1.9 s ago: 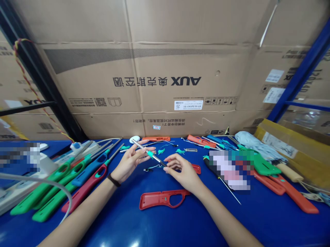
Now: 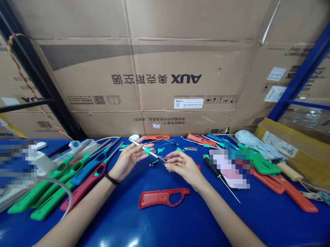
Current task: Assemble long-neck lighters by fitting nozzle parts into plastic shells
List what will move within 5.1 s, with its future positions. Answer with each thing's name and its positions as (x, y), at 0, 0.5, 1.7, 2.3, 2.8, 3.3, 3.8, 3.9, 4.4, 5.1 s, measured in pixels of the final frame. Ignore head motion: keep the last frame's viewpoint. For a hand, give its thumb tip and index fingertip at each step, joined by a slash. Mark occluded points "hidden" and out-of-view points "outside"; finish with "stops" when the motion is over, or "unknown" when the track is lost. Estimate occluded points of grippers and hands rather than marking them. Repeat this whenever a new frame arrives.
metal lighter nozzle with green collar and wires: (147, 151) (148, 151) (148, 151) (148, 149) (147, 149) (148, 150) (151, 152) (151, 153) (153, 156) (148, 147)
left hand: (144, 146)/(146, 136) (146, 145)/(147, 144) (143, 146)/(146, 136) (142, 144)/(145, 142) (141, 144)/(144, 141) (143, 145)/(143, 140) (144, 147)/(145, 142) (145, 147)/(145, 143) (147, 149)/(147, 146) (141, 143)/(141, 142)
right hand: (165, 166)/(168, 158) (166, 162)/(166, 157) (166, 161)/(170, 156) (168, 158)/(170, 154) (168, 158)/(168, 153) (166, 162)/(166, 157) (166, 162)/(166, 156) (165, 162)/(167, 156) (165, 165)/(167, 157) (170, 159)/(167, 154)

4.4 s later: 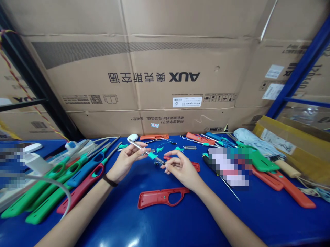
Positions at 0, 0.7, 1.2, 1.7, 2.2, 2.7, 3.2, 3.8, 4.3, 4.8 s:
metal lighter nozzle with green collar and wires: (152, 156) (146, 147) (151, 151) (149, 149) (149, 149) (149, 148) (146, 146) stops
left hand: (146, 149)/(146, 145) (140, 143)/(139, 142) (145, 147)/(144, 145) (142, 147)/(145, 140) (142, 147)/(144, 139) (140, 146)/(143, 140) (138, 146)/(140, 139) (140, 146)/(141, 138) (138, 144)/(139, 137) (138, 144)/(139, 136)
right hand: (164, 165)/(166, 157) (169, 158)/(166, 154) (164, 161)/(163, 159) (169, 155)/(168, 157) (169, 155)/(167, 157) (167, 155)/(160, 152) (163, 165)/(158, 152) (165, 156)/(158, 165) (166, 156)/(165, 167) (166, 158)/(164, 157)

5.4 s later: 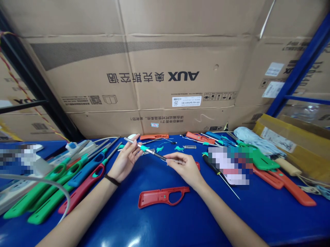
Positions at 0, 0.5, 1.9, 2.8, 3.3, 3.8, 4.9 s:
metal lighter nozzle with green collar and wires: (144, 148) (145, 148) (150, 151) (149, 155) (147, 158) (147, 153) (150, 152)
left hand: (137, 143)/(138, 135) (138, 142)/(139, 135) (143, 145)/(143, 140) (142, 148)/(142, 142) (139, 148)/(137, 144) (140, 146)/(139, 141) (144, 146)/(143, 143)
right hand: (166, 161)/(164, 158) (164, 161)/(164, 158) (163, 162)/(161, 158) (161, 165)/(159, 164) (160, 168)/(158, 167) (161, 168)/(159, 162) (167, 162)/(164, 158)

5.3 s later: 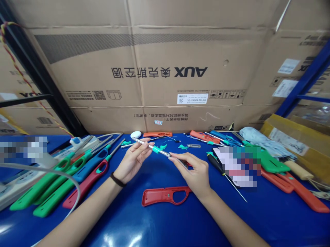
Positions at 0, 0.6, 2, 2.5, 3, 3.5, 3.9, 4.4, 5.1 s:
metal lighter nozzle with green collar and wires: (156, 150) (156, 154) (150, 148) (153, 155) (163, 159) (188, 147) (195, 143) (210, 140) (191, 146)
red lighter shell half: (187, 164) (187, 164) (187, 164) (187, 164) (187, 164) (187, 164) (187, 164) (193, 166) (166, 172)
left hand: (148, 144)/(148, 139) (151, 146)/(153, 139) (147, 145)/(150, 136) (152, 152)/(154, 137) (159, 155)/(163, 143) (165, 159)/(173, 153) (170, 184)/(172, 160) (184, 170)/(185, 166) (149, 167)/(154, 172)
right hand: (173, 158)/(170, 156) (165, 167)/(165, 163) (163, 177)/(165, 153) (169, 155)/(159, 167) (164, 165)/(160, 170) (178, 147)/(178, 147) (186, 142)/(185, 142) (198, 136)/(198, 137) (181, 145)/(181, 147)

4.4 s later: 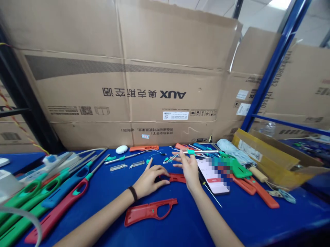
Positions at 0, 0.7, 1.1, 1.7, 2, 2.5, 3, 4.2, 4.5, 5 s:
metal lighter nozzle with green collar and wires: (190, 152) (174, 159) (179, 156) (187, 154) (179, 157) (174, 160) (173, 164) (175, 184) stops
red lighter shell half: (176, 178) (150, 185) (160, 179) (165, 175) (159, 177) (152, 179) (151, 176) (151, 182) stops
left hand: (169, 182)/(170, 178) (135, 182)/(140, 187) (149, 169)/(157, 168) (160, 184)/(165, 171) (148, 185)/(153, 172) (144, 187)/(150, 174) (147, 185)/(152, 174) (145, 184)/(152, 175) (147, 186)/(154, 176) (147, 187)/(154, 176)
right hand: (179, 150)/(181, 150) (165, 158)/(166, 160) (170, 155)/(171, 157) (177, 152)/(178, 153) (170, 156)/(172, 158) (165, 161)/(167, 161) (166, 166)/(163, 163) (155, 180)/(157, 178) stops

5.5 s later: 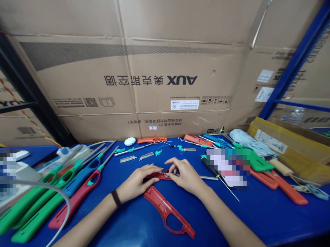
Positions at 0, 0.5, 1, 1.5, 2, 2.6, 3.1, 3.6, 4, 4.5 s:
right hand: (168, 173)/(165, 167) (168, 172)/(165, 170) (167, 172)/(165, 174) (175, 178)/(169, 176) (172, 176)/(167, 175) (174, 175)/(168, 174) (174, 173)/(168, 172) (177, 176)/(168, 174) (173, 175)/(167, 174) (181, 165)/(173, 163)

